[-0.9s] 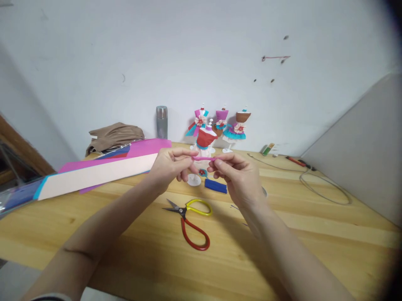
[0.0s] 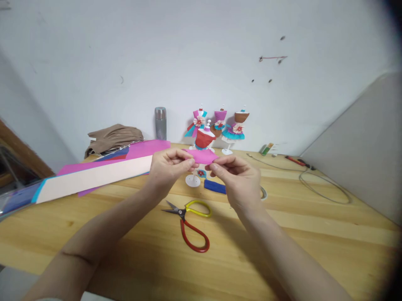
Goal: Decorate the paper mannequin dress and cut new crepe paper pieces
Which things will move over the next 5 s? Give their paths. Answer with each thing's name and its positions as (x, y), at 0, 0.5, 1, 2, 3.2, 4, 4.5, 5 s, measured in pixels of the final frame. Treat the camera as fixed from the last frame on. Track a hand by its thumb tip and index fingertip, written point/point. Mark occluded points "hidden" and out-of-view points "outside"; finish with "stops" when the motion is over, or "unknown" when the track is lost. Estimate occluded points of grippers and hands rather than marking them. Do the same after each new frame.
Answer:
left hand: (200, 160)/(190, 161) (199, 161)/(191, 162) (200, 163)/(190, 162) (191, 161)/(193, 154) (196, 159)/(191, 158) (189, 159)/(195, 161) (187, 158)/(191, 163) (191, 160)/(190, 161)
right hand: (208, 163)/(214, 165) (208, 163)/(215, 165) (208, 165)/(214, 165) (208, 164)/(208, 158) (208, 162)/(215, 164) (213, 162)/(210, 163) (211, 163)/(212, 166) (211, 163)/(209, 161)

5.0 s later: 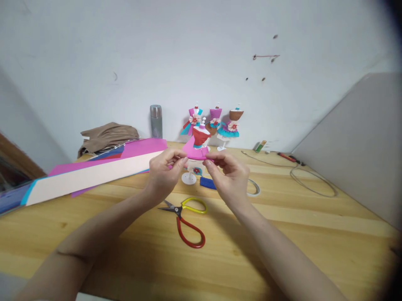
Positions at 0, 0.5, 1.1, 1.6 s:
right hand: (206, 161)/(205, 159) (208, 160)/(209, 161) (210, 161)/(212, 164) (210, 161)/(212, 163)

